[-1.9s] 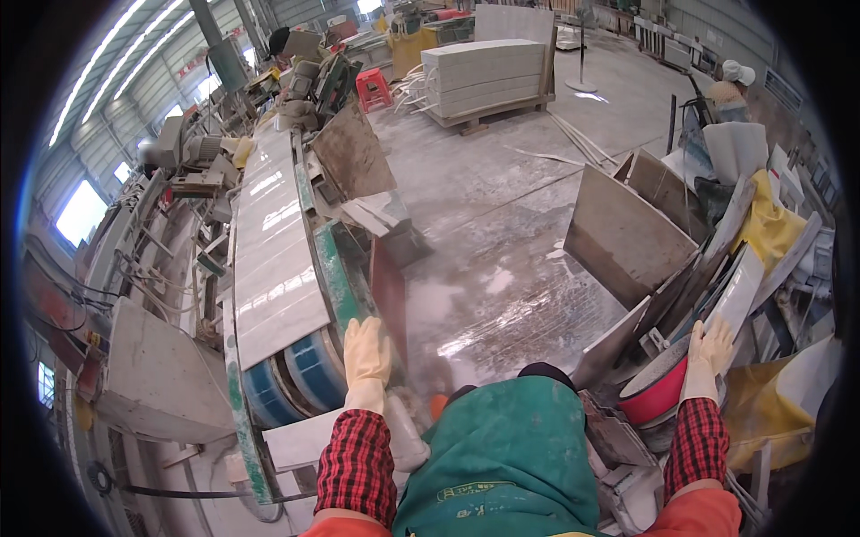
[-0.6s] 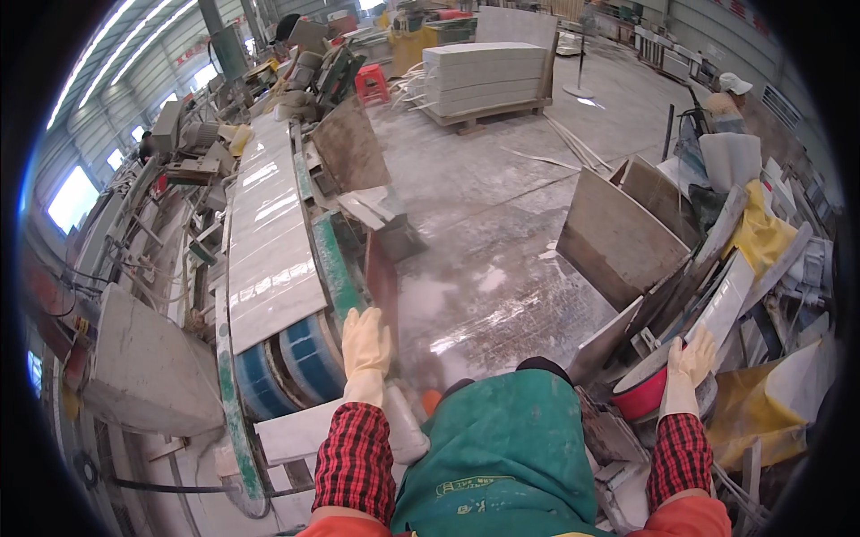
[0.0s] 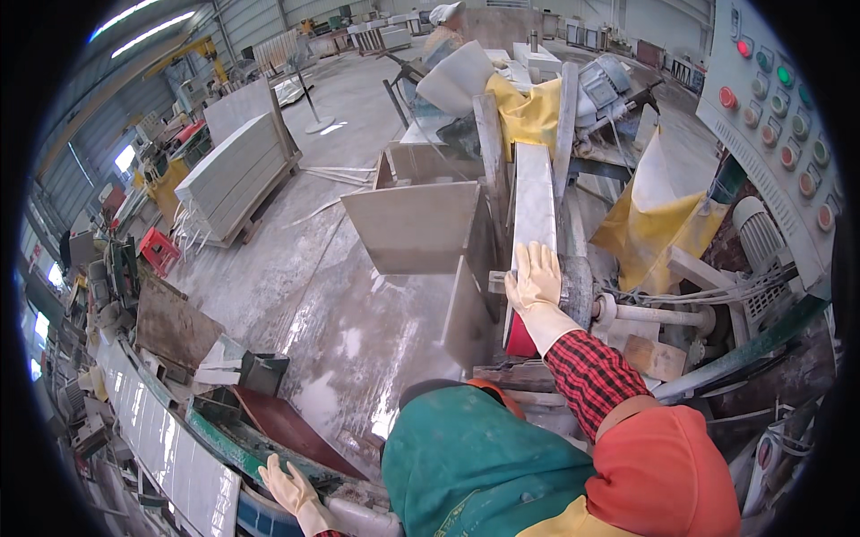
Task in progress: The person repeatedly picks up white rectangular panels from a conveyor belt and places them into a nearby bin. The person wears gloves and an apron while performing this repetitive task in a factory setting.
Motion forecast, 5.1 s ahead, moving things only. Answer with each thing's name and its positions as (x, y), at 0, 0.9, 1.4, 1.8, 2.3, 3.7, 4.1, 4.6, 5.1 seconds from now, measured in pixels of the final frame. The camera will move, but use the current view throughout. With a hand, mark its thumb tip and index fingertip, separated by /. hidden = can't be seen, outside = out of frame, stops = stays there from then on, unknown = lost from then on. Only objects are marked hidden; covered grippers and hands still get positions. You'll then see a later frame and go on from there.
white rectangular stone tile: (535, 208) (516, 185) (237, 407) (248, 531) (252, 524) (243, 519) (232, 518) stops
left hand: (288, 469)/(274, 458) (293, 460)/(278, 454) (259, 432)/(273, 411) outside/(251, 531) (259, 534)/(258, 525) (256, 530)/(272, 533) (283, 480)/(261, 472) (298, 464)/(274, 454) (294, 465)/(273, 455)
right hand: (511, 275)/(524, 244) (510, 224)/(519, 200) (311, 424)/(270, 393) (298, 471)/(258, 466) (523, 241)/(525, 219) (530, 243)/(535, 223) (523, 221)/(529, 199) (531, 208)/(541, 203) (533, 210)/(544, 195)

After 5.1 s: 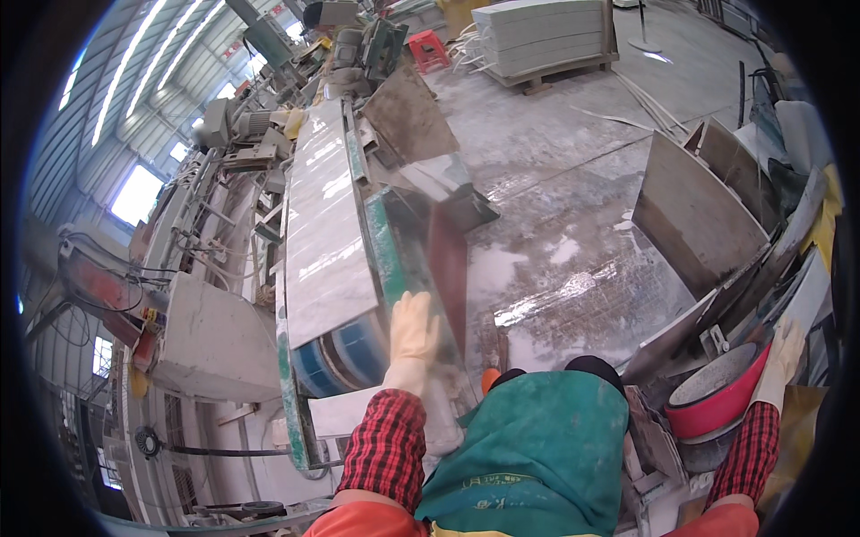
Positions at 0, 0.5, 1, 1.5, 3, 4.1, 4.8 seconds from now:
white rectangular stone tile: (804, 301) (804, 302) (799, 304) (790, 326) (789, 336) (332, 333) (338, 324)
left hand: (434, 318)/(425, 295) (435, 319)/(425, 296) (439, 318)/(428, 295) (439, 316)/(429, 299) (442, 303)/(418, 283) (329, 342)/(331, 336) (335, 332)/(338, 328)
right hand: (784, 322)/(798, 320) (776, 323)/(793, 319) (774, 324)/(791, 320) (772, 326)/(788, 320) (787, 303)/(782, 289) (688, 287)/(694, 260) (754, 352)/(768, 335)

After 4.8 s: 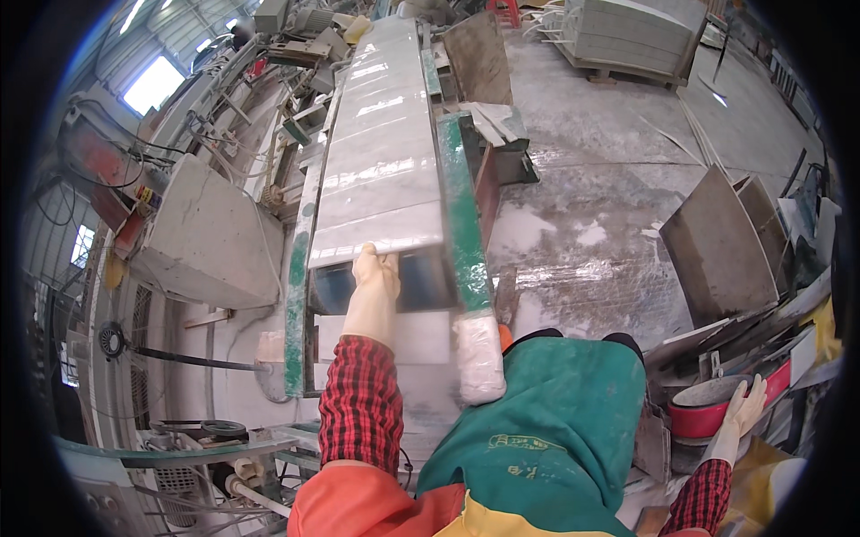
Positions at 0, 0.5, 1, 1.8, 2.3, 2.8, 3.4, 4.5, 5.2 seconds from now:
white rectangular stone tile: (376, 235) (378, 230) (379, 231) (375, 228) (379, 213) stops
white rectangular stone tile: (804, 356) (804, 356) (804, 356) (804, 356) hidden hidden (794, 369) stops
left hand: (369, 243)/(370, 240) (371, 237)/(378, 237) (374, 237)/(386, 250) (395, 247)/(393, 244) (504, 254)/(508, 235) (502, 255)/(503, 242) stops
right hand: (747, 386)/(761, 376) (743, 389)/(756, 380) (740, 392)/(754, 381) (758, 357)/(771, 356) unknown

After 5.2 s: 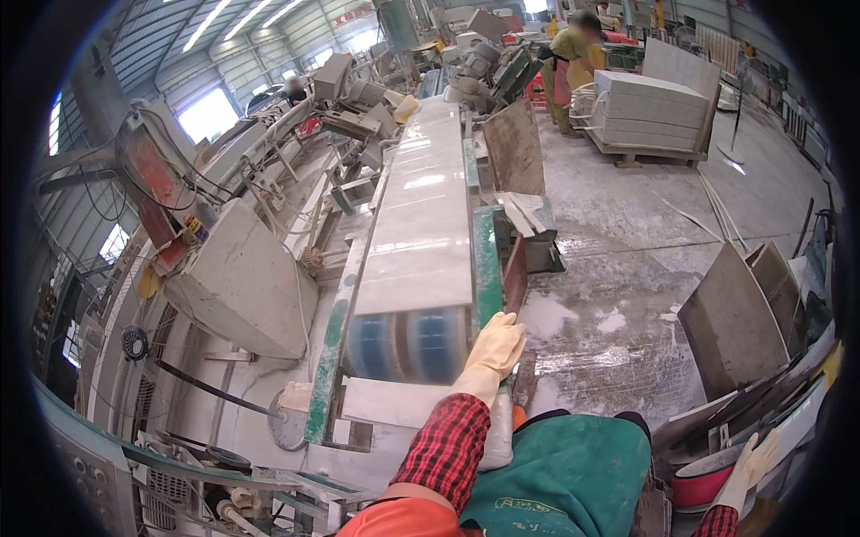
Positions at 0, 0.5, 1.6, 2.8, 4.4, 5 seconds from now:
white rectangular stone tile: (794, 427) (792, 429) (784, 439) (804, 440) (407, 315) (410, 306)
left hand: (523, 337)/(522, 334) (523, 338)/(520, 335) (522, 338)/(521, 335) (529, 331)/(527, 329) (401, 324)/(407, 320) (404, 311)/(409, 312)

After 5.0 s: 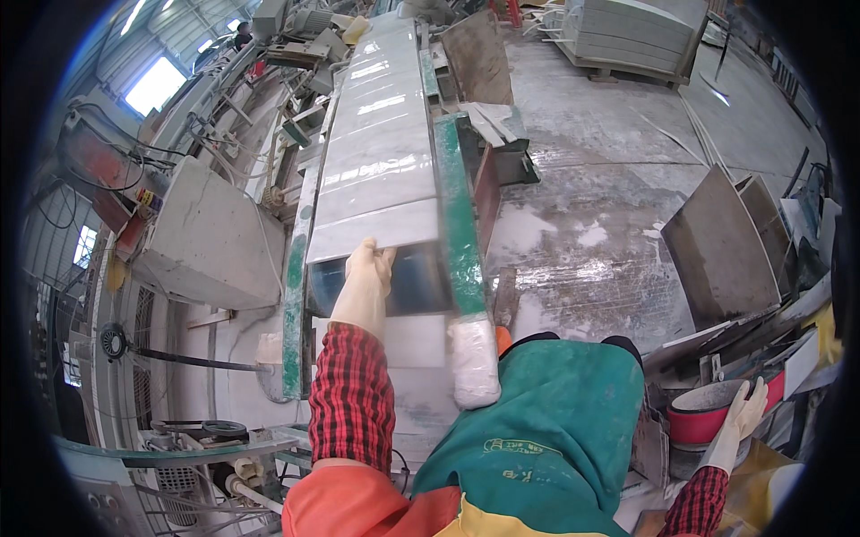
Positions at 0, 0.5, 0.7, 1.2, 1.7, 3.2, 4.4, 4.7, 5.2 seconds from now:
white rectangular stone tile: (372, 231) (372, 226) (371, 227) (374, 223) (372, 208) stops
white rectangular stone tile: (801, 364) (801, 364) (801, 364) (801, 364) (801, 364) (794, 375) (795, 379) (792, 386) (769, 409)
left hand: (367, 237)/(373, 238) (372, 226)/(379, 227) (376, 232)/(380, 235) (380, 228)/(378, 241) (372, 243)/(374, 250) (500, 252)/(496, 235) (502, 250)/(496, 244) stops

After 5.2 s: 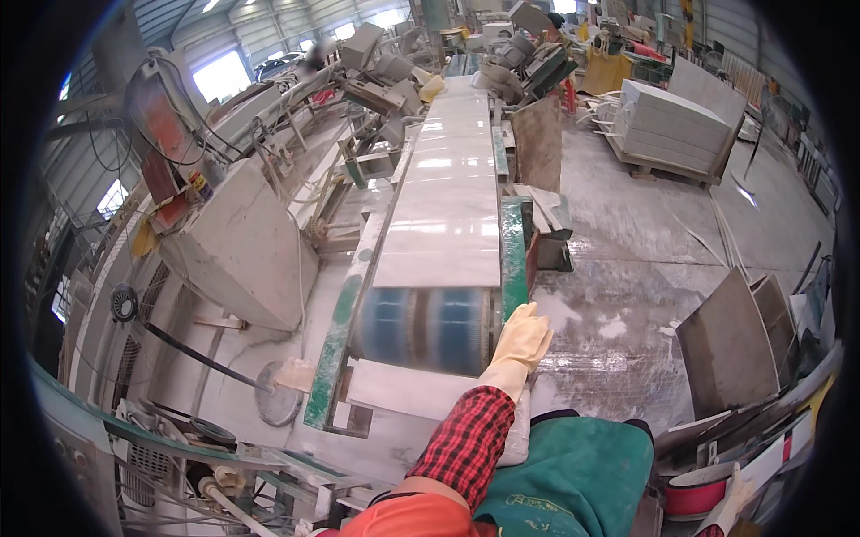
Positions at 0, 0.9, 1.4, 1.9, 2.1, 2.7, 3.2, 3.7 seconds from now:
white rectangular stone tile: (762, 470) (665, 313) (443, 301) (426, 300) (426, 298) (427, 296) (433, 294) (434, 291)
left hand: (548, 330)/(541, 327) (602, 316)/(601, 311) (430, 317)/(435, 307) (411, 311)/(419, 305) (417, 306)/(422, 300) (414, 304)/(420, 298) (399, 304)/(411, 318) (397, 303)/(410, 310)
right hand: (740, 469)/(752, 473) (676, 379)/(681, 332) (568, 343)/(565, 301) (744, 436)/(760, 422) (747, 459)/(762, 451) (737, 463)/(754, 454) (730, 466)/(749, 455) (749, 470)/(761, 469)

